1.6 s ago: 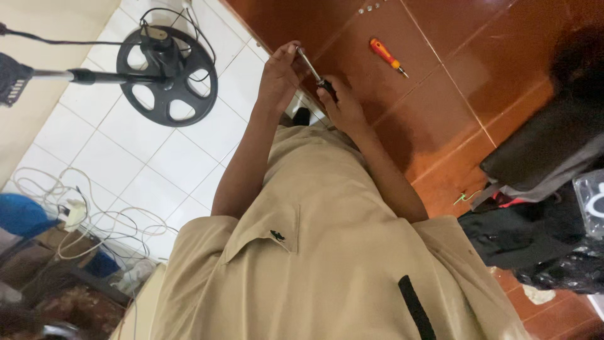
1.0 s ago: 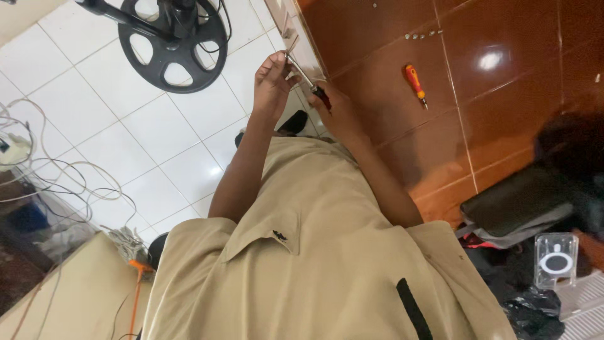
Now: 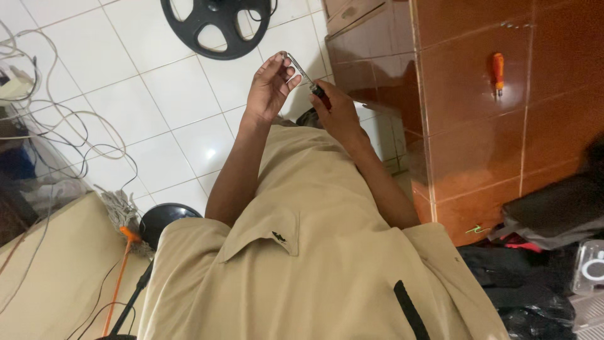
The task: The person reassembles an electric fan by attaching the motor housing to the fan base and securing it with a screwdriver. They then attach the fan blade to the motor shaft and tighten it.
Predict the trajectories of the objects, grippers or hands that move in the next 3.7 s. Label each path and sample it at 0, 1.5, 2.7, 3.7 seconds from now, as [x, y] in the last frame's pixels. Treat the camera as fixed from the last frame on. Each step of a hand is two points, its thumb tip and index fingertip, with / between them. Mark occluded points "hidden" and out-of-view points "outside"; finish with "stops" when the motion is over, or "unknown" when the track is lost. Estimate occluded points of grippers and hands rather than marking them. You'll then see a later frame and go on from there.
red and black screwdriver: [311, 84] [258, 74] [259, 55] [272, 56]
small metal screw: [284, 54] [220, 54] [223, 15] [239, 18]
left hand: [279, 56]/[284, 55] [215, 54]/[223, 54] [220, 20]/[228, 10] [229, 15]/[243, 22]
right hand: [311, 97]/[316, 81] [261, 87]/[260, 66] [260, 72]/[262, 44] [274, 73]/[275, 46]

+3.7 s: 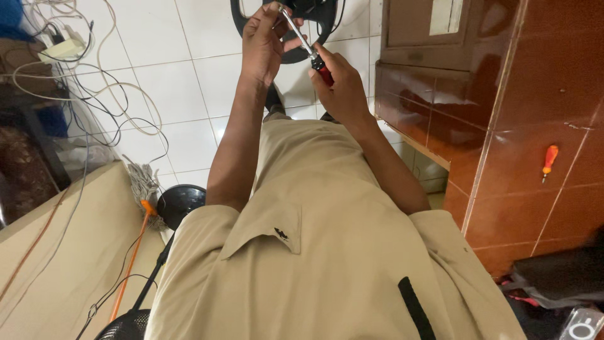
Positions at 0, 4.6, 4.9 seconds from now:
red and black screwdriver: [311, 53] [339, 31] [326, 32]
left hand: [272, 6]/[285, 13] outside outside
right hand: [311, 71]/[316, 43] [336, 49]/[345, 41] [325, 51]/[335, 41]

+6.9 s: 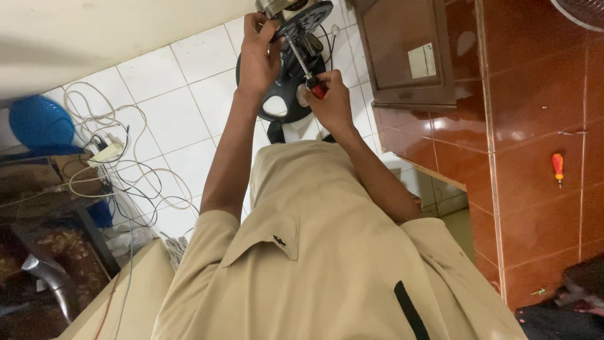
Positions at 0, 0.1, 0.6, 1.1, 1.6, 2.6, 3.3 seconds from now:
left hand: [278, 39]/[279, 24] [277, 39]/[279, 25] [279, 40]/[278, 27] [276, 42]/[277, 26] [278, 43]/[278, 29] [278, 46]/[278, 32] [281, 46]/[276, 39]

